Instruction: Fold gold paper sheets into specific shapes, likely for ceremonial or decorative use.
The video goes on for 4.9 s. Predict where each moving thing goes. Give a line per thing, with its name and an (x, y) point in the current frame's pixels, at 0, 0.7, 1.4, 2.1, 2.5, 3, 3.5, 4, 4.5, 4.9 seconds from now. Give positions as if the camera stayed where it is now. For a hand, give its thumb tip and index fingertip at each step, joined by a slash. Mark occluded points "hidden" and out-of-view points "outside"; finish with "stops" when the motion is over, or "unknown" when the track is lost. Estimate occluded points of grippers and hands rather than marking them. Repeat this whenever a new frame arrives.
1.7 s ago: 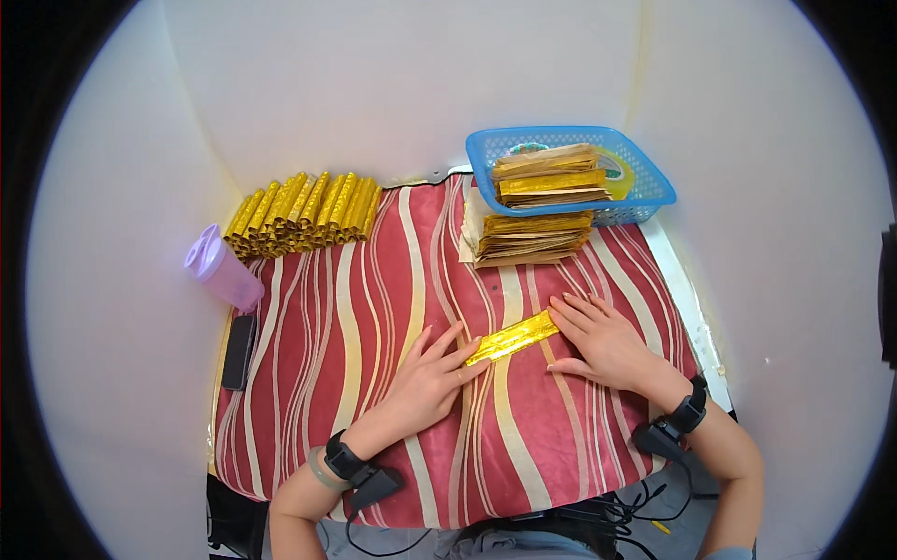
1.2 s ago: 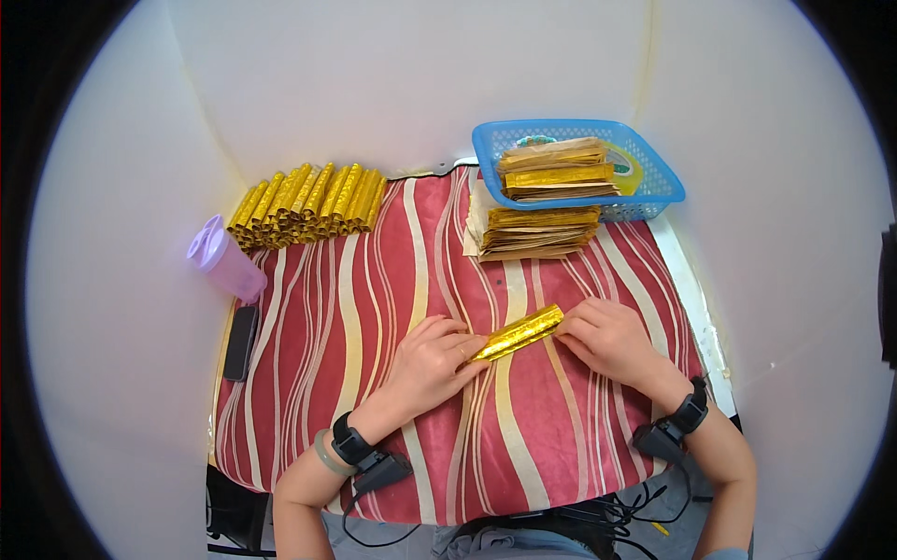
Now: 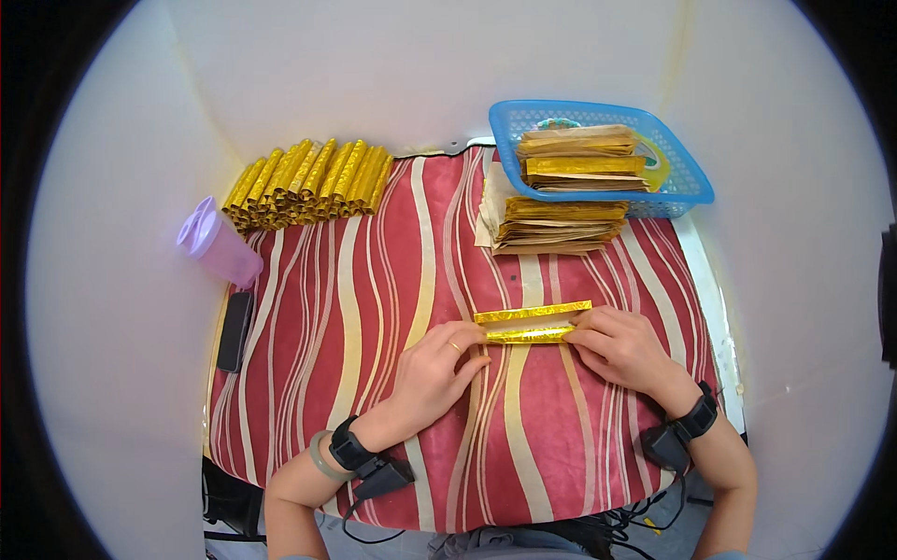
gold foil paper sheet: (533, 323) (534, 328) (532, 326) (529, 327) (532, 325) (546, 343) (541, 355) stops
left hand: (486, 361)/(482, 339) (490, 356)/(485, 349) (486, 345)/(471, 337) (485, 346)/(486, 334) (488, 354)/(516, 339) (520, 356)/(542, 327) (511, 364)/(535, 351) (496, 379)/(492, 366) (505, 393)/(498, 381) (501, 400)/(504, 389)
right hand: (579, 347)/(574, 339) (576, 337)/(579, 324) (574, 332)/(587, 320) (586, 337)/(581, 328) (595, 361)/(578, 338) (553, 440)/(526, 431) (582, 338)/(567, 327) (586, 367)/(589, 349) (584, 363)/(589, 349) (593, 362)/(587, 356)

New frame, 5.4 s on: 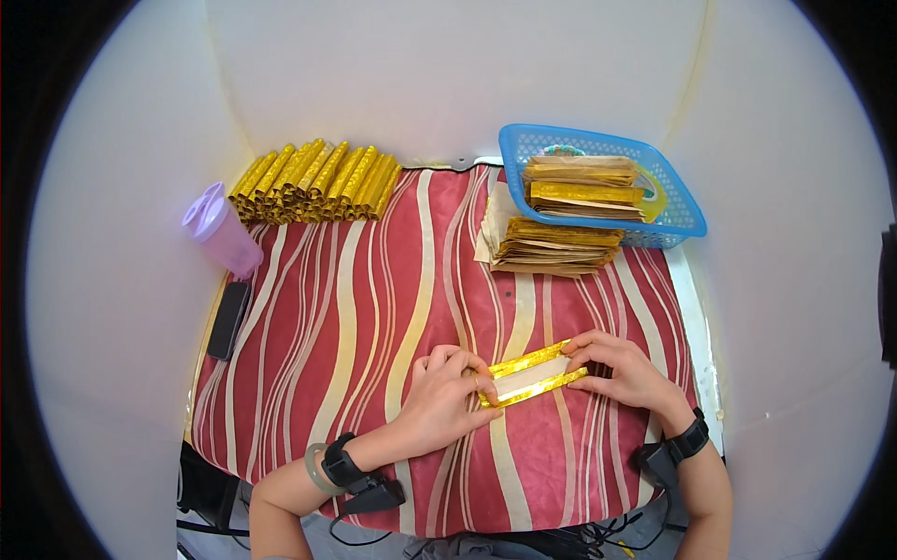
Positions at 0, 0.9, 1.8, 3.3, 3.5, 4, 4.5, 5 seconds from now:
gold foil paper sheet: (531, 377) (529, 368) (532, 368) (528, 360) (528, 360) (527, 358) (529, 353) (538, 353)
left hand: (491, 415)/(490, 403) (492, 385)/(479, 383) (487, 398)/(518, 379) (491, 385)/(486, 374) (487, 373)/(483, 363) (487, 374)/(492, 355) (494, 381)/(500, 368) (492, 377)/(534, 360)
right hand: (576, 386)/(573, 372) (569, 358)/(576, 351) (577, 359)/(577, 348) (574, 355)/(565, 341) (573, 346)/(570, 337) (573, 345)/(569, 337) (576, 351)/(565, 343) (566, 364)/(551, 342)

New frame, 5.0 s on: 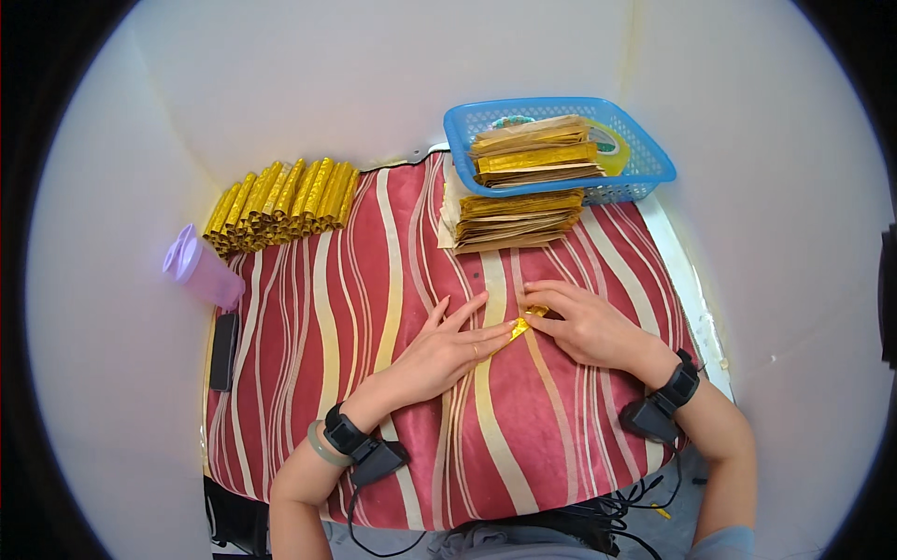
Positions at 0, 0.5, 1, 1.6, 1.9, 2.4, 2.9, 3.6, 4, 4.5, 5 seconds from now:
gold foil paper sheet: (517, 329) (508, 334) (508, 334) (506, 330) (496, 341) (494, 342) (506, 328) (492, 377) (506, 401) (500, 413) (491, 412)
left hand: (476, 361)/(514, 337) (457, 384)/(490, 362) (444, 395)/(471, 370) (444, 395)/(471, 369) (441, 397)/(470, 371) (445, 398)/(468, 371) (470, 343)/(462, 314) (478, 339)/(485, 314) (489, 351)/(490, 341) (491, 355)/(491, 353) (489, 351)/(489, 351)
right hand: (548, 336)/(527, 316) (544, 357)/(527, 311) (508, 391)/(497, 334) (497, 402)/(485, 342) (538, 357)/(520, 310) (536, 367)/(518, 312) (546, 304)/(548, 279) (510, 328)/(499, 315) (513, 348)/(501, 334) (520, 367)/(506, 353) (516, 372)/(508, 369)

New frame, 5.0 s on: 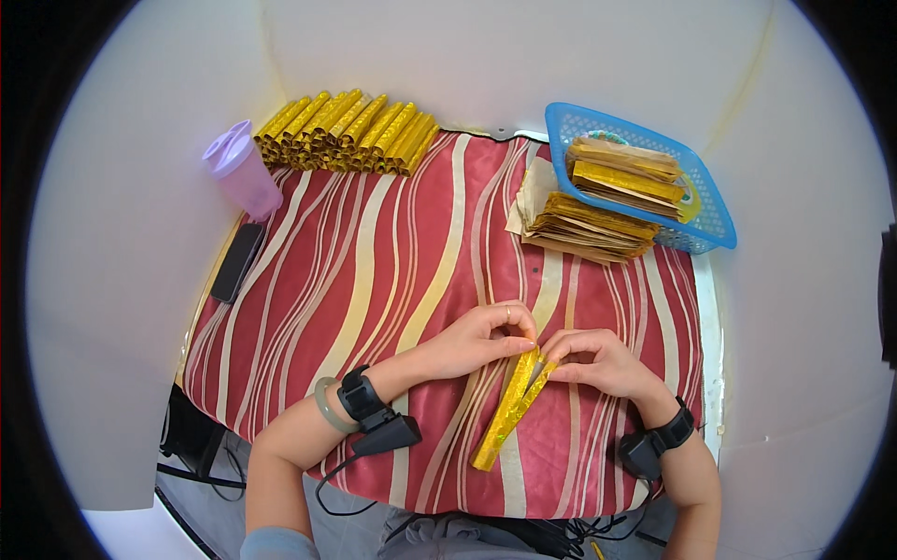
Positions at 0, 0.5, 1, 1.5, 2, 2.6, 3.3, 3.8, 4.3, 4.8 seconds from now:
gold foil paper sheet: (512, 407) (514, 415) (517, 421) (518, 429) (520, 435) (534, 302) (539, 279) (550, 269) (546, 279) (547, 291)
left hand: (531, 347)/(530, 348) (533, 353)/(530, 354) (537, 362)/(529, 362) (538, 367)/(530, 367) (541, 375)/(532, 372) (482, 273)/(489, 275) (468, 265)/(475, 266) (475, 272)/(482, 266) (470, 267)/(477, 262) (471, 274)/(475, 279)
right hand: (549, 376)/(541, 370) (551, 375)/(541, 377) (547, 378)/(540, 380) (549, 375)/(542, 373) (548, 380)/(544, 380) (604, 285)/(594, 287) (590, 299)/(606, 285) (601, 288)/(613, 274) (619, 295)/(625, 286) (612, 294)/(609, 294)

